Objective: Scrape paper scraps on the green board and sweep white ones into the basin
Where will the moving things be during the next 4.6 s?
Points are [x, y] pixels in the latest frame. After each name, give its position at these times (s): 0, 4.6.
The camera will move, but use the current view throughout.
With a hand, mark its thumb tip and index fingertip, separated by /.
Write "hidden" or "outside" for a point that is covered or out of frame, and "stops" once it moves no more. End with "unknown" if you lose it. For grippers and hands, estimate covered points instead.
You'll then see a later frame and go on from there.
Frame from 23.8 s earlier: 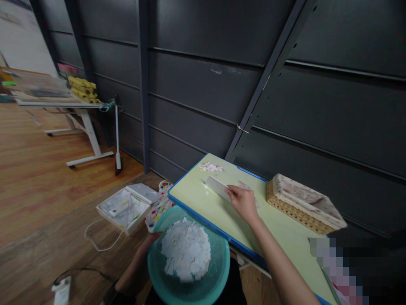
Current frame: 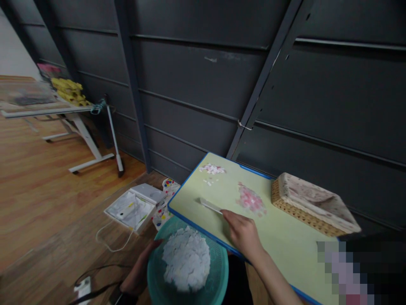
flat white scraper: [212, 207] [217, 193]
right hand: [235, 223]/[220, 213] [232, 206]/[223, 198]

